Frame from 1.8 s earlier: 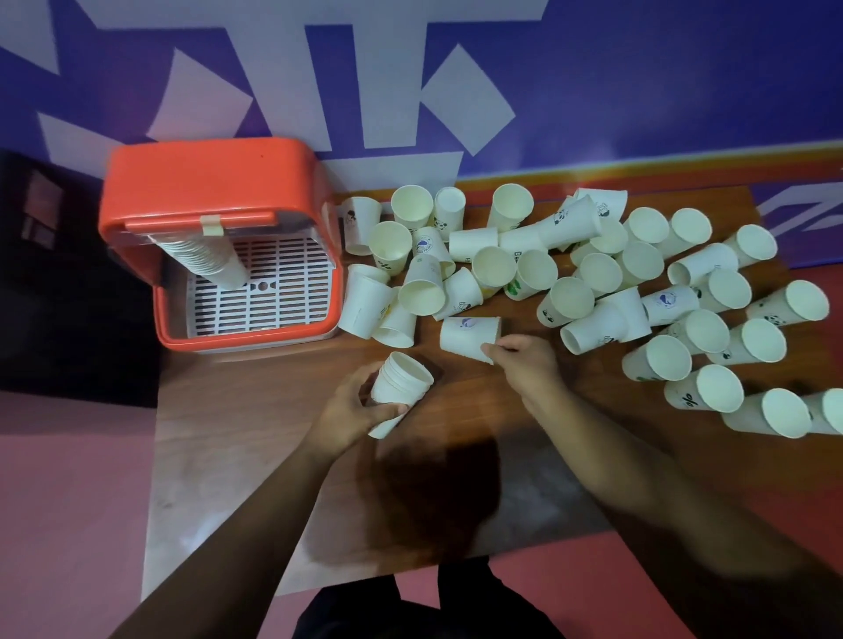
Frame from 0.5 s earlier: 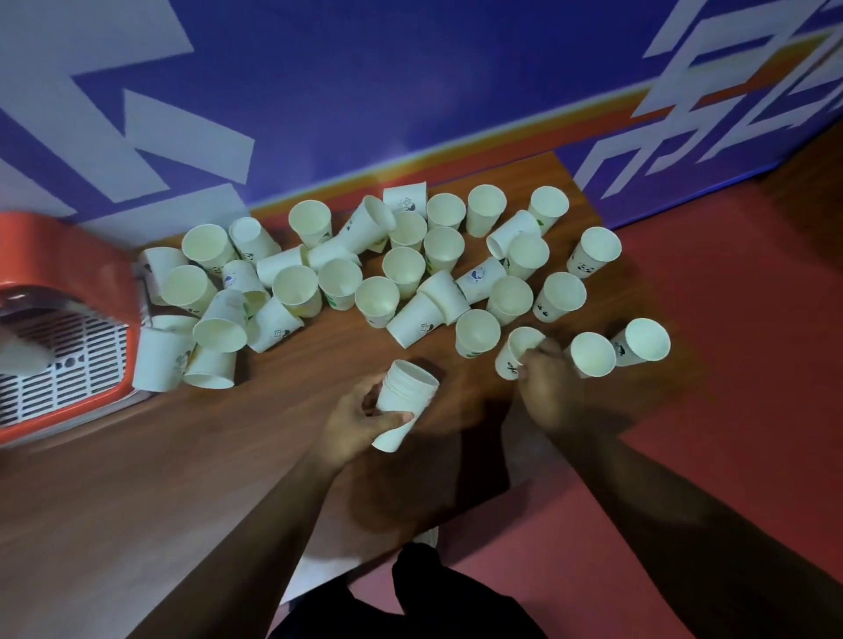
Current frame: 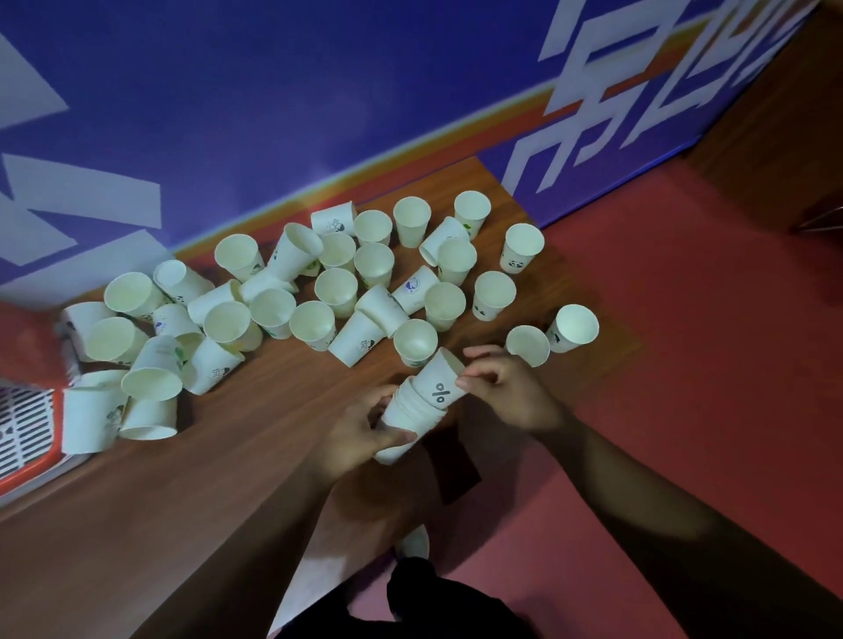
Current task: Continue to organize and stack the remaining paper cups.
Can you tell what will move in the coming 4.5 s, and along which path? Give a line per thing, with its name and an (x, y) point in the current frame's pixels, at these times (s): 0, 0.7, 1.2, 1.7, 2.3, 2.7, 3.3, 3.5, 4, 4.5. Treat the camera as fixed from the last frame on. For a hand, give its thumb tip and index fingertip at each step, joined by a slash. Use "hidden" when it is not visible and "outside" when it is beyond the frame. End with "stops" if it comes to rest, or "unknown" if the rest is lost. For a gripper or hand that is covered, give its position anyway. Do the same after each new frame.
stack of white paper cups: (407, 420) (428, 414) (436, 416) (447, 401) (458, 394) (433, 394) (344, 424) (330, 431) (324, 418) (268, 420)
paper cup with dark print: (527, 347) (524, 348) (478, 368) hidden hidden hidden hidden hidden hidden hidden
paper cup with black drawing: (573, 328) (573, 328) (573, 328) (579, 322) (524, 331) (449, 351) hidden hidden hidden hidden
paper cup with green leaves: (415, 343) (415, 343) (415, 343) (415, 343) (415, 343) (415, 343) (416, 342) (408, 356) (342, 368) hidden
white paper cup: (354, 339) (354, 339) (354, 339) (354, 339) (354, 339) (354, 339) (354, 339) (354, 339) (354, 339) (338, 345)
left hand: (411, 439)/(408, 396) (430, 433)/(423, 393) (439, 437)/(436, 394) (449, 419)/(444, 378) (466, 409)/(455, 372) (438, 417)/(428, 372) (350, 430)/(343, 407) (337, 439)/(329, 417) (330, 446)/(316, 401) (272, 434)/(260, 399)
right hand: (458, 381)/(455, 380) (522, 372)/(527, 364) (501, 361)/(494, 355) (551, 335)/(544, 327) (565, 331)/(560, 327) (478, 362)/(475, 356) (432, 368)/(432, 358) (423, 368)/(421, 363) (350, 381)/(352, 378) (315, 343)/(320, 329)

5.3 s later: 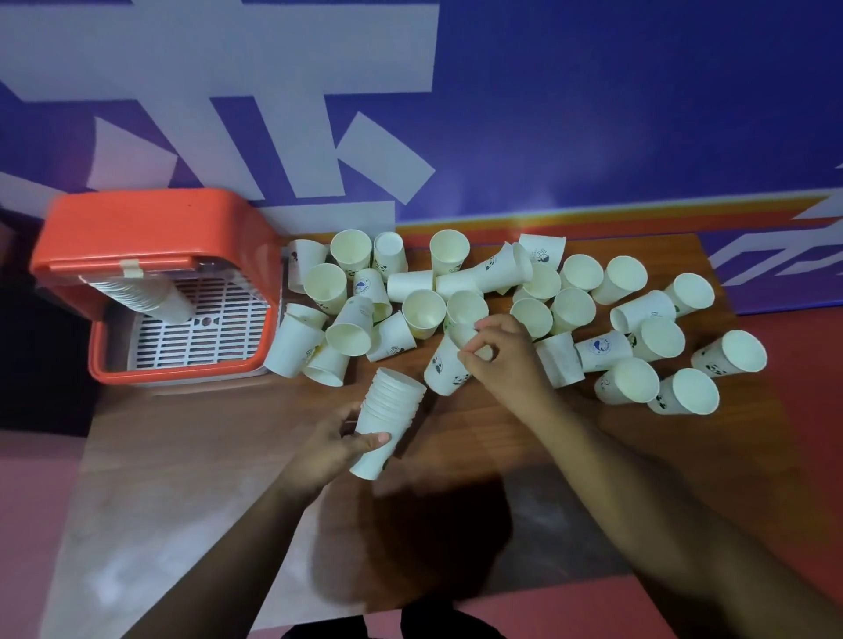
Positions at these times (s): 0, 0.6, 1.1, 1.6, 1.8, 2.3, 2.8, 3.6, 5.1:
stack of white paper cups: (386, 422) (374, 395) (359, 395) (366, 398) (360, 394) (339, 402) (326, 410) (229, 429) (207, 433)
paper cup with green leaves: (465, 312) (465, 312) (456, 322) (400, 350) (382, 359) hidden hidden hidden hidden
paper cup with yellow star: (424, 314) (424, 314) (424, 314) (424, 314) (424, 314) (426, 315) (351, 339) hidden hidden
paper cup with line drawing: (292, 347) (292, 347) (292, 347) (292, 347) (292, 347) (292, 347) (292, 347) (292, 347) (206, 366)
left hand: (391, 437)/(384, 411) (368, 417)/(364, 378) (351, 417)/(348, 385) (358, 425)/(356, 385) (352, 424)/(349, 380) (328, 430)/(326, 391) (318, 438)/(314, 394) (206, 466)/(210, 421) (180, 475)/(186, 421)
right hand: (464, 353)/(467, 355) (413, 335)/(430, 321) (453, 335)/(474, 298) (398, 350)/(407, 335) (372, 369)/(378, 350) (435, 329)/(436, 327) (359, 328)/(367, 332) (317, 331)/(337, 313) (188, 349)/(198, 335)

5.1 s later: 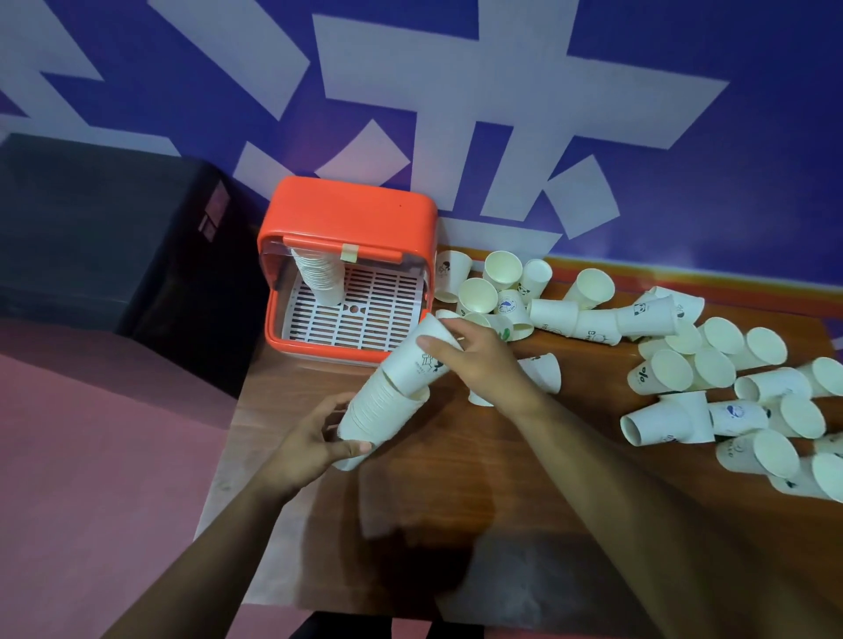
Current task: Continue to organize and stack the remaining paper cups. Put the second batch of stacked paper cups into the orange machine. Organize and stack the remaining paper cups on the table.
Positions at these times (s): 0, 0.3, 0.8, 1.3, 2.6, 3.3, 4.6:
stack of white paper cups: (378, 415) (381, 382) (370, 298) (378, 296) (387, 282) stops
paper cup with line drawing: (421, 356) (407, 343) hidden hidden hidden hidden hidden
paper cup with girl drawing: (540, 374) (540, 374) (540, 374) (540, 374) (540, 374) (521, 379) (564, 463)
paper cup with yellow mark: (481, 395) (481, 395) (481, 395) (481, 395) hidden (494, 374) (528, 439)
left hand: (371, 450)/(366, 400) (366, 424)/(363, 374) (364, 339)/(359, 298) (364, 326)/(362, 288) (373, 323)/(373, 316) (501, 375)/(476, 355) (530, 432)/(507, 430)
right hand: (421, 338)/(423, 326) (393, 342)/(398, 317) (377, 309)/(381, 275) (380, 291)/(382, 282) (441, 344)/(448, 324) (530, 358)/(537, 330) (563, 498)/(581, 429)

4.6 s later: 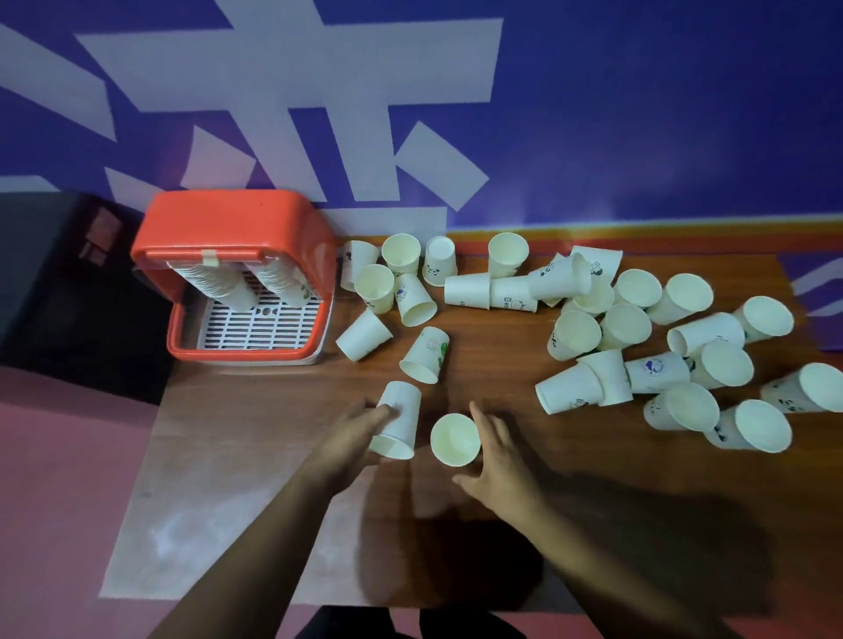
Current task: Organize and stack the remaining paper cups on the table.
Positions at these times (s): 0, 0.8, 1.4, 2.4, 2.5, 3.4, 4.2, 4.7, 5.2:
paper cup with green pattern: (425, 354) (425, 354) (425, 354) (439, 380) (441, 391) hidden hidden hidden hidden
paper cup with percent sign: (364, 335) (364, 335) (364, 335) (364, 335) (364, 335) (364, 335) (386, 358) (443, 404) hidden
white paper cup: (568, 390) (541, 398) (484, 413) hidden hidden hidden hidden hidden hidden
white paper cup: (607, 377) (607, 377) (607, 377) (607, 377) (607, 377) (565, 376) (463, 417) hidden hidden
left hand: (402, 411)/(391, 412) (496, 466)/(470, 411) (447, 354)/(400, 346) (442, 374)/(427, 350) (448, 395)/(434, 364) (425, 384)/(403, 352) (392, 365)/(381, 321) (434, 436)/(447, 374) (476, 463)/(481, 398)
right hand: (453, 475)/(473, 403) (568, 396)/(575, 392) (491, 433)/(497, 427) (467, 452)/(486, 399) (517, 412)/(537, 384) (556, 401)/(595, 358) (440, 443)/(476, 410) (485, 446)/(493, 434) (595, 456)/(605, 452)

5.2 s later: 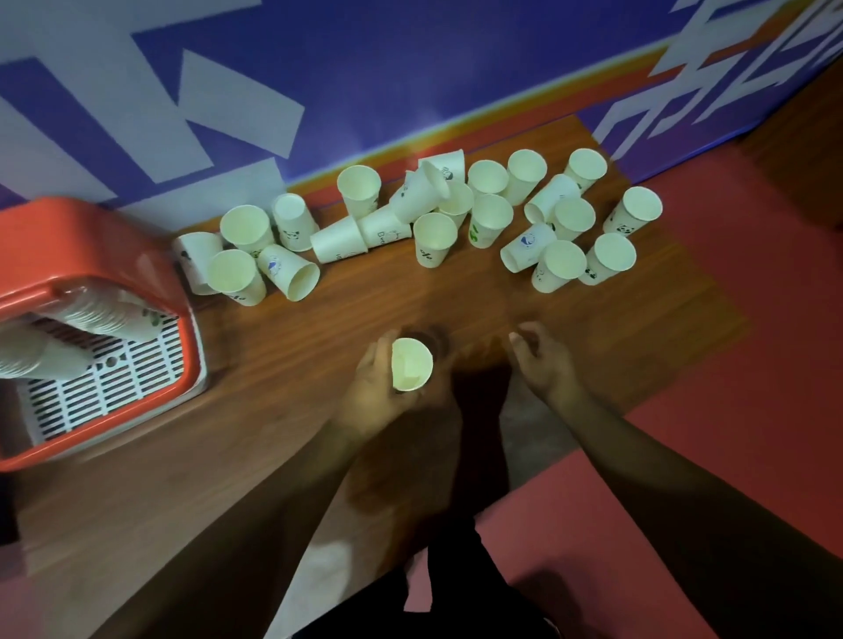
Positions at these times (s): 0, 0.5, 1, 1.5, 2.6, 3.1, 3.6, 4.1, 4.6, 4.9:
paper cup with faint print: (558, 266) (559, 266) (546, 262) (493, 299) hidden hidden hidden hidden hidden hidden
paper cup with percent sign: (435, 238) (435, 238) (436, 235) (438, 238) (484, 302) hidden hidden hidden hidden hidden
paper cup with blue logo: (527, 248) (527, 248) (527, 248) (527, 248) (538, 277) (500, 284) hidden hidden hidden hidden
white paper cup: (339, 240) (339, 240) (339, 240) (339, 240) (339, 240) (339, 240) (355, 237) (354, 261) (390, 282) (414, 260)
paper cup with black marks: (607, 258) (607, 258) (607, 258) (607, 258) (607, 258) (607, 258) (607, 258) (596, 265) (507, 270) (493, 296)
left hand: (420, 394)/(398, 335) (504, 340)/(462, 277) (462, 248)/(419, 225) (456, 247)/(425, 225) (501, 323)/(473, 276) (422, 271)/(392, 247) (380, 262)/(355, 218) (361, 273)/(340, 241) (411, 274)/(384, 258) (430, 261)/(402, 230)
right hand: (513, 335)/(518, 329) (559, 290)/(565, 271) (562, 270)/(571, 275) (500, 321)/(501, 291) (559, 272)/(561, 277) (503, 296)/(507, 245) (558, 257)/(575, 240) (601, 281)/(601, 277) (512, 277)/(514, 279) (491, 312)/(495, 275)

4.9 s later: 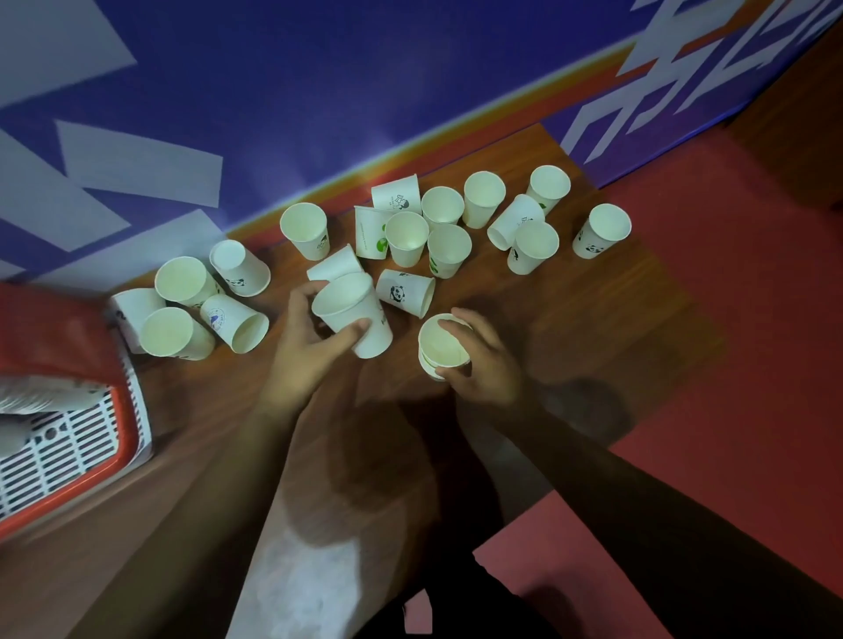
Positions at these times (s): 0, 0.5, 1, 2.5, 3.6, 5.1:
paper cup with girl drawing: (440, 358) (440, 358) (440, 358) (440, 358) (440, 358) (407, 442)
white paper cup: (353, 314) (449, 337) hidden hidden hidden hidden
paper cup with panda print: (406, 291) (406, 291) (406, 291) (416, 295) (432, 332) hidden
paper cup with girl drawing: (532, 246) (532, 246) (532, 246) (472, 332) hidden hidden
paper cup with green print: (448, 250) (448, 250) (448, 250) (448, 250) (449, 250) (387, 334)
left hand: (365, 320)/(334, 286) (457, 363)/(442, 299) (434, 315)/(402, 269) (410, 314)/(419, 270) (452, 364)/(425, 299) (398, 394)/(402, 369)
right hand: (440, 366)/(444, 322) (505, 365)/(516, 315) (529, 289)/(541, 257) (488, 345)/(493, 345) (459, 273)/(456, 244) (397, 315)/(381, 292)

